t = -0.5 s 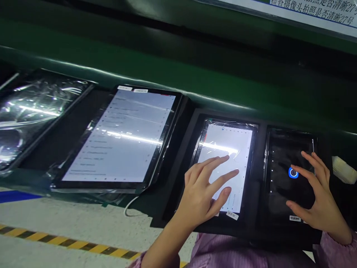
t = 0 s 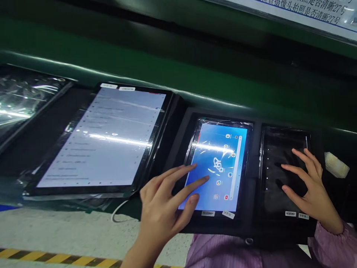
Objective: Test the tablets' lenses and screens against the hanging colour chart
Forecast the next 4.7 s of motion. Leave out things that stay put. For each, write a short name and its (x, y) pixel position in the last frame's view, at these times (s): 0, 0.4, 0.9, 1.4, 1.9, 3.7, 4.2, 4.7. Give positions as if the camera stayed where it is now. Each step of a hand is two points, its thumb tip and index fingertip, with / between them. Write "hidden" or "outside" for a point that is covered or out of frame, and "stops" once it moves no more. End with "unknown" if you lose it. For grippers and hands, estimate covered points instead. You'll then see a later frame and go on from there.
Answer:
black tablet with protective film: (286, 173) (286, 173) (286, 173) (286, 173) (286, 173) (289, 179) (291, 180) (293, 181)
left hand: (190, 192)/(207, 179) (204, 196)/(218, 184) (230, 152)/(235, 139) (189, 176)/(202, 166) (187, 181)/(203, 174) (172, 173)/(193, 169) (173, 172)/(193, 168) (176, 171)/(193, 167)
right hand: (284, 183)/(283, 169) (290, 177)/(286, 169) (292, 175)/(288, 168) (294, 172)/(289, 167) (289, 166)/(286, 157) (320, 154)/(311, 150) (330, 166)/(321, 154) (335, 169)/(323, 159)

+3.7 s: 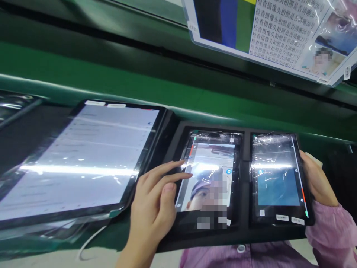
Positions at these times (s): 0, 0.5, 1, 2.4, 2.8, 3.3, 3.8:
left hand: (169, 183)/(188, 179) (170, 182)/(188, 178) (173, 181)/(188, 177) (238, 192)/(247, 180) (178, 187)/(189, 175) (170, 185)/(183, 173) (172, 186)/(188, 171)
right hand: (299, 153)/(292, 152) (306, 161)/(300, 153) (310, 162)/(301, 156) unknown

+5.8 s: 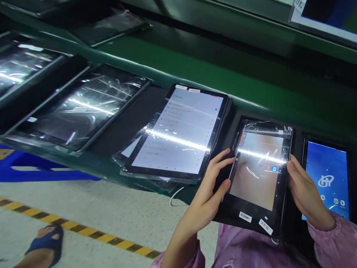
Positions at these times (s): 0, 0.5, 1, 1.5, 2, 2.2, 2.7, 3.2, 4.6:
black tablet with protective film: (258, 173) (261, 169) (263, 170) (262, 168) (262, 168) (262, 168) (263, 169) (296, 165) (296, 165)
left hand: (229, 177)/(235, 161) (229, 180)/(224, 155) (225, 181)/(224, 156) (223, 181)/(223, 156) (227, 184)/(224, 157) (229, 186)/(223, 158) (239, 197)/(223, 158) (279, 208)/(261, 144) (272, 212)/(243, 160)
right hand: (287, 161)/(281, 153) (295, 172)/(288, 159) (288, 178)/(291, 159) (287, 177)/(291, 156) (286, 180)/(291, 157) (286, 180)/(291, 156) (281, 191)/(289, 158) (319, 173)/(329, 145) (340, 185)/(341, 160)

